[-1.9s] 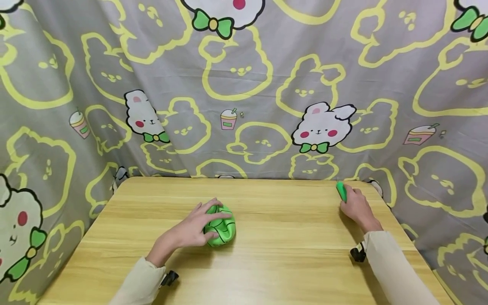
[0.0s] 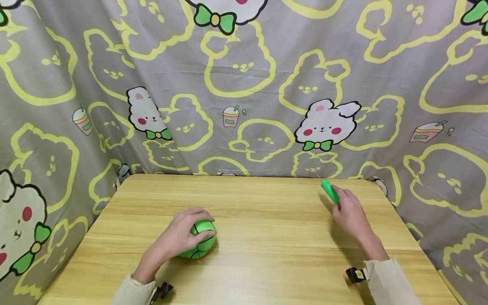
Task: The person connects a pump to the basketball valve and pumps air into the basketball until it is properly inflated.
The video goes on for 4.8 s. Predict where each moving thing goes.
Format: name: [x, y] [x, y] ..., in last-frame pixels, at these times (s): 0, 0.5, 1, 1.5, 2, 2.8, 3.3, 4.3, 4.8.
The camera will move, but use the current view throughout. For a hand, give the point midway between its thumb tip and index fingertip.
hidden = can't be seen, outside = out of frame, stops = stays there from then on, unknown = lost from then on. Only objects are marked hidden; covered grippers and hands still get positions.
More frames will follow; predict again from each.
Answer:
green deflated basketball: [199, 239] [205, 233] [220, 219] [226, 210] [227, 202] [226, 197] [230, 201] [236, 205] [237, 206]
green hand pump with black plunger: [332, 193] [329, 193] [324, 190] [323, 190] [319, 188] [296, 196] [287, 203] [283, 202] [281, 202]
left hand: [214, 231] [218, 225] [228, 213] [235, 201] [234, 192] [233, 195] [238, 199] [243, 202] [243, 203]
right hand: [337, 196] [334, 195] [330, 192] [327, 191] [322, 190] [301, 202] [293, 207] [290, 206] [288, 205]

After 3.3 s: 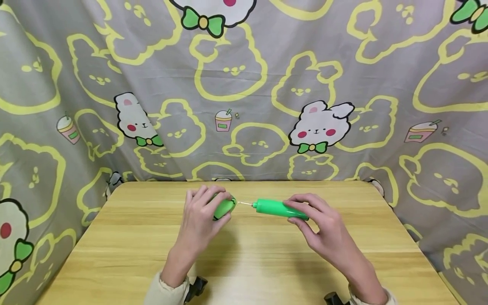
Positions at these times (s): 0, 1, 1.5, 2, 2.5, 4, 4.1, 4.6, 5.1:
green deflated basketball: [223, 208] [230, 212] stops
green hand pump with black plunger: [281, 209] [277, 208] [275, 208] [273, 209] [272, 209] [268, 210] [267, 210] [264, 209] [261, 209]
left hand: [231, 206] [236, 209] [236, 210] [237, 210] [237, 210] [239, 213] [239, 212] [239, 213] [235, 211]
right hand: [288, 213] [285, 212] [282, 212] [280, 213] [279, 211] [271, 212] [271, 212] [268, 211] [263, 213]

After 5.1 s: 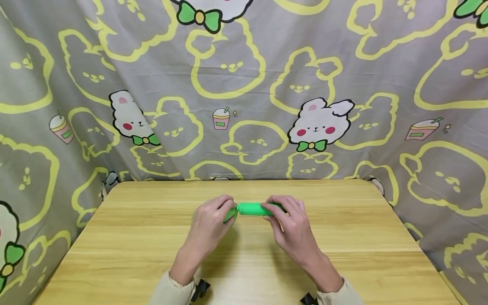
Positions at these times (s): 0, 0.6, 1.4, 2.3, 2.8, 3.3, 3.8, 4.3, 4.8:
green deflated basketball: [230, 214] [215, 226] [200, 227] [201, 230] [197, 230] [190, 229] [191, 231] stops
green hand pump with black plunger: [260, 209] [253, 217] [255, 219] [250, 222] [245, 222] [237, 216] [239, 218] [239, 220] [242, 223]
left hand: [233, 212] [233, 216] [253, 222] [264, 225] [260, 227] [249, 219] [251, 220] [252, 223] [256, 227]
right hand: [262, 214] [257, 220] [268, 225] [268, 230] [270, 235] [292, 233] [299, 224] [281, 228] [267, 229]

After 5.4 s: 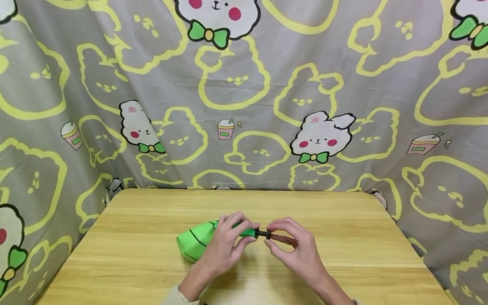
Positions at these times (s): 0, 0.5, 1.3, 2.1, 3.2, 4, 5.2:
green hand pump with black plunger: [245, 231] [239, 227] [235, 223] [239, 227] [240, 227] [239, 223] [246, 232]
left hand: [259, 236] [251, 229] [246, 225] [252, 230] [254, 230] [250, 226] [260, 236]
right hand: [268, 240] [282, 235] [290, 229] [267, 231] [270, 234] [298, 233] [277, 238]

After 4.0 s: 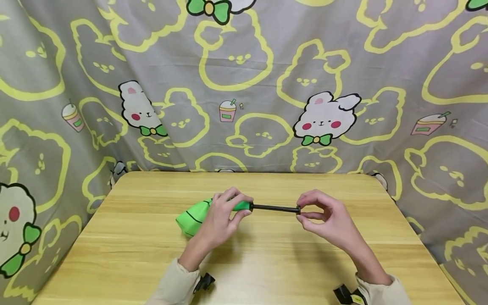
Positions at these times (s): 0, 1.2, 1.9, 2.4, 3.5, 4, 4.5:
green hand pump with black plunger: [242, 206] [249, 214] [250, 216] [247, 213] [242, 209] [246, 213] [250, 217]
left hand: [253, 208] [263, 218] [264, 221] [259, 217] [254, 213] [259, 216] [264, 221]
right hand: [300, 215] [279, 220] [274, 223] [281, 222] [297, 218] [283, 219] [273, 222]

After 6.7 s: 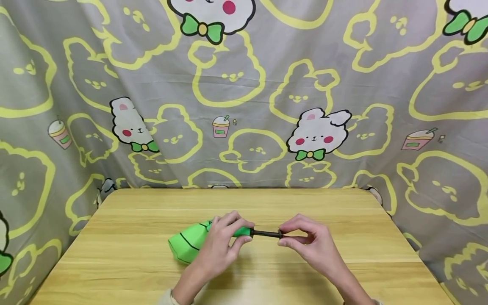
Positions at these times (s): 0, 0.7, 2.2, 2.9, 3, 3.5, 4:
right hand: [281, 239] [268, 241] [307, 245] [283, 245] [279, 245] [265, 240] [274, 245]

